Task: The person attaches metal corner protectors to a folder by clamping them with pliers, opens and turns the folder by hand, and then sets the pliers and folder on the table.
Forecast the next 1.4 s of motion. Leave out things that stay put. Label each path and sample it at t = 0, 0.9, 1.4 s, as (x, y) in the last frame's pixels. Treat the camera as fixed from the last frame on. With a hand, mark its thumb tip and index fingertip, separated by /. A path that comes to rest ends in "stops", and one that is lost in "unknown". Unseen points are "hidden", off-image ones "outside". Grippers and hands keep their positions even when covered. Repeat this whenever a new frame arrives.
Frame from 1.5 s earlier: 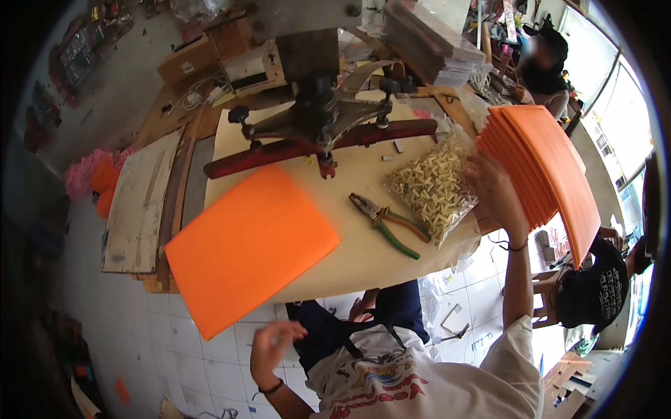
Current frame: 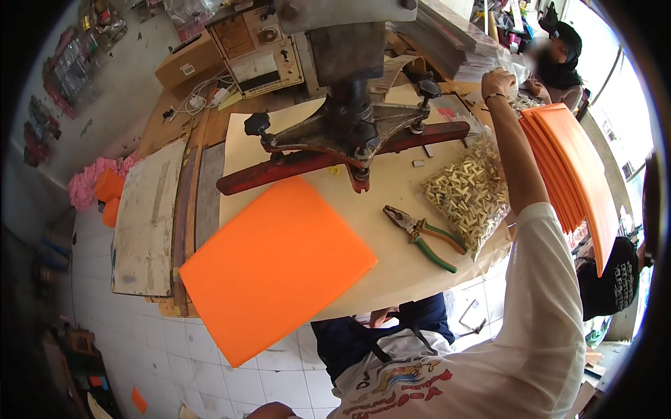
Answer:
translucent plastic bag with a few metal pieces: (489, 94) (512, 96) (420, 196)
left hand: outside outside (403, 333)/(397, 298)
right hand: (492, 81)/(497, 80) (557, 112)/(539, 101) (427, 273)/(413, 258)

